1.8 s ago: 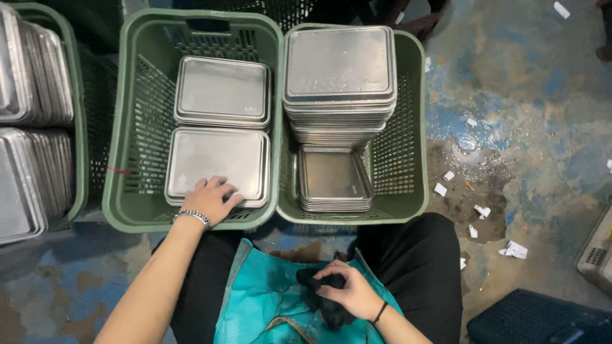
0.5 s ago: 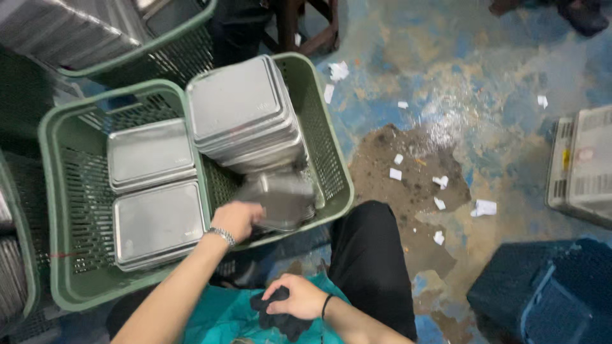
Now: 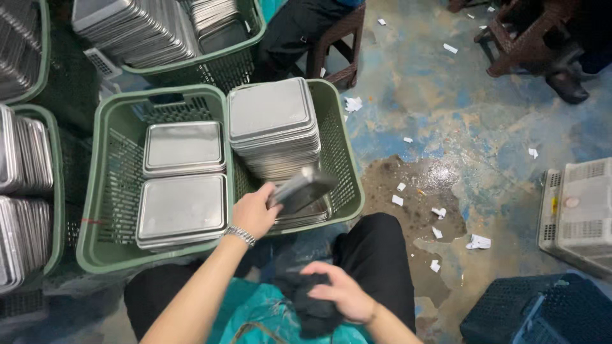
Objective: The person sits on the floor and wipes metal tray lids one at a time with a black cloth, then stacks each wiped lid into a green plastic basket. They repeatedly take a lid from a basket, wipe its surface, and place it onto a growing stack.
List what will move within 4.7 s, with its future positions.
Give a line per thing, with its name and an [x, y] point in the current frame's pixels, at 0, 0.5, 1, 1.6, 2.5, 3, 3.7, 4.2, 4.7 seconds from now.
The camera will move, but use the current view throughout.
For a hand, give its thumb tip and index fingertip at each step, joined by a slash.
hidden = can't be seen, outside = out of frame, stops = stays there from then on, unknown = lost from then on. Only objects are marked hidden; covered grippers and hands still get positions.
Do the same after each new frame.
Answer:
black cloth: [311, 304] [320, 295] [339, 287] [366, 330] outside outside [264, 340] [293, 317] [285, 312]
metal tray lid: [302, 193] [335, 300] [312, 297] [314, 303] [312, 309] [322, 307] [223, 215] [183, 206] [181, 206]
left hand: [275, 207]/[271, 194] [294, 253]/[305, 246] [288, 249]/[300, 237] [278, 246]/[302, 231] [283, 240]/[306, 236] [285, 232]/[312, 236] [193, 248]/[191, 235] [207, 226]/[197, 221] [297, 223]/[299, 221]
right hand: [314, 294]/[304, 280] [319, 302]/[314, 261] [334, 294]/[332, 256] [372, 339]/[369, 313] [379, 337]/[363, 316] outside/[280, 339] outside/[272, 336] [291, 315]/[291, 301] [285, 307]/[285, 296]

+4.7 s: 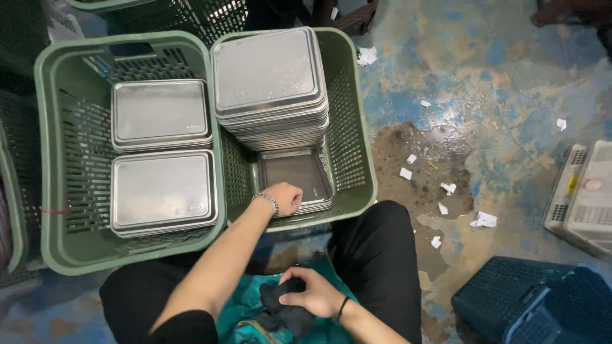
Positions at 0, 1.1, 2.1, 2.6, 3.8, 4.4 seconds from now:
black cloth: [283, 306] [404, 333] [341, 294] hidden [337, 323] [329, 258]
metal tray lid: [295, 178] [304, 186] [337, 295] [363, 302] [349, 320] [359, 311]
left hand: [297, 205]/[299, 203] [270, 227]/[263, 197] [293, 254]/[304, 236] [289, 244]/[299, 224] [284, 298]/[314, 298] [320, 228]/[333, 221]
right hand: [283, 302]/[283, 289] [408, 322]/[388, 288] [339, 297]/[349, 252] [394, 315]/[395, 293] [329, 327]/[328, 307] [329, 296]/[316, 276]

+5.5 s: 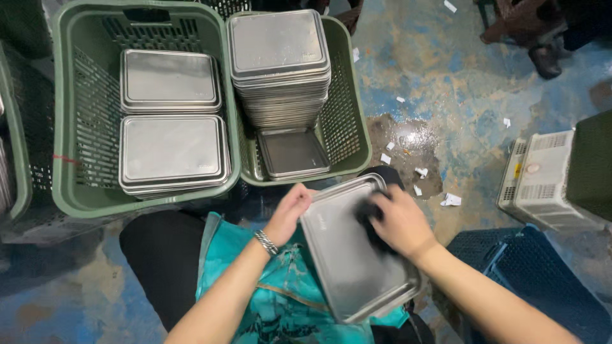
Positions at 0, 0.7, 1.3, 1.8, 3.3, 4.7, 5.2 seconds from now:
black cloth: [375, 218] [320, 235] [309, 250] [344, 267] [324, 222] [289, 240] [287, 235]
metal tray lid: [359, 248] [357, 252] [350, 236] [342, 230] [164, 94] [168, 78] [168, 78]
left hand: [306, 198]/[308, 203] [309, 195]/[312, 199] [286, 185]/[290, 187] [298, 162]/[317, 167] [162, 140]/[137, 125] [271, 178]/[272, 168] [269, 148]/[272, 151]
right hand: [369, 228]/[368, 213] [334, 247]/[322, 231] [320, 267]/[308, 251] [368, 278]/[359, 256] [333, 225]/[329, 213] [294, 241]/[291, 222] [291, 237]/[286, 223]

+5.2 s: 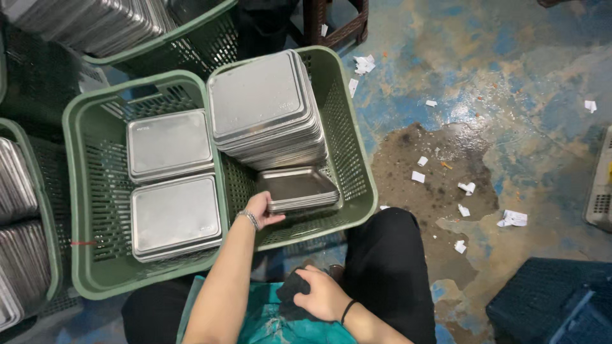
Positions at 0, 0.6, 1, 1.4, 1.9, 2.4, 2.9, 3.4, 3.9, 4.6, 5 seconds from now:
black cloth: [295, 294] [292, 300] [297, 300] [295, 302] [296, 298] [297, 297] [302, 289] [312, 290] outside [358, 323] [362, 259]
short stack of metal lids: [299, 190] [300, 190] [301, 191] [301, 184] [296, 200] stops
metal tray lid: hidden hidden hidden hidden [295, 195] [295, 189] [296, 190] [296, 211] [340, 305] [328, 310] [341, 324]
left hand: [277, 193]/[281, 195] [285, 203]/[245, 170] [290, 193]/[259, 192] [305, 201]/[284, 183] [285, 222]/[281, 215] [295, 212]/[294, 206] [269, 194]/[285, 187] [267, 214]/[278, 205] [292, 258]/[308, 253] [285, 264]/[298, 253] [294, 275]/[307, 264]
right hand: [297, 299]/[295, 278] [294, 302]/[296, 274] [299, 310]/[298, 291] [300, 311]/[298, 288] [300, 301]/[301, 274] [301, 300]/[299, 282] [305, 293]/[303, 272] [315, 289]/[306, 273] [416, 340]/[409, 293] [355, 343]/[333, 311] [368, 250]/[371, 240]

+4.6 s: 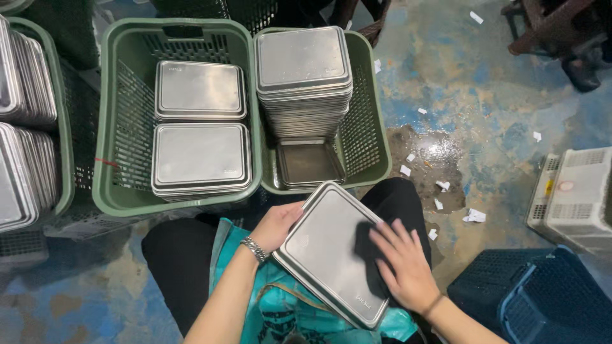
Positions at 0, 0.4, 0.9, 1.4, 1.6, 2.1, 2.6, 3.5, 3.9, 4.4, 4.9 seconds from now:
black cloth: [373, 253] [369, 214] [329, 273] [322, 313] [336, 219] [383, 293] [320, 304] [321, 274] [317, 266] [307, 264] [302, 259]
metal tray lid: [337, 254] [351, 262] [349, 250] [340, 265] [344, 267] [345, 266] [344, 267] [221, 167] [200, 157] [198, 152] [198, 152]
metal tray lid: [311, 162] [311, 162] [311, 162] [311, 162] [311, 162] [311, 162] [311, 162] [311, 162] [311, 162] [311, 162] [310, 140]
left hand: [302, 210]/[311, 205] [313, 217]/[323, 211] [285, 174]/[333, 183] [304, 182]/[334, 190] [307, 188]/[335, 194] [309, 191]/[336, 193] [303, 189]/[331, 197] [206, 203]/[196, 188] [217, 174]/[211, 159] [316, 185]/[315, 178] [301, 155]/[306, 145]
right hand: [367, 272]/[353, 242] [377, 205]/[377, 200] [340, 304]/[330, 291] [321, 297]/[306, 289] [339, 252]/[326, 238] [392, 273]/[389, 256] [319, 301]/[309, 295] [321, 275]/[315, 260] [312, 260]/[309, 247] [306, 259]/[304, 249] [301, 259]/[298, 249]

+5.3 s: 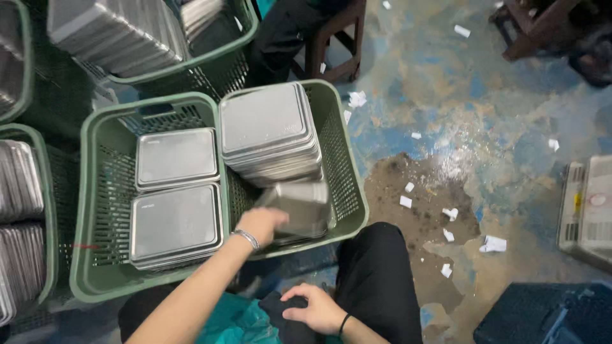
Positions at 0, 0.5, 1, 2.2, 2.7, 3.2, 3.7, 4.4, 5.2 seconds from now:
black cloth: [285, 315] [335, 326] outside outside outside outside [332, 286] outside [275, 293]
metal tray lid: [295, 208] [288, 204] [337, 315] [338, 336] [275, 338] [303, 336] outside [319, 340] [320, 340]
left hand: [268, 220]/[281, 212] [263, 237]/[254, 209] [292, 275]/[306, 268] [265, 277]/[282, 256] [238, 269]/[267, 249] [261, 258]/[286, 254] [263, 280]/[284, 263] [263, 259]/[297, 258] [253, 256]/[297, 256]
right hand: [285, 317]/[284, 303] [345, 320]/[334, 296] [323, 313]/[318, 276] outside outside outside [348, 329]/[334, 311] outside [280, 318]/[267, 291]

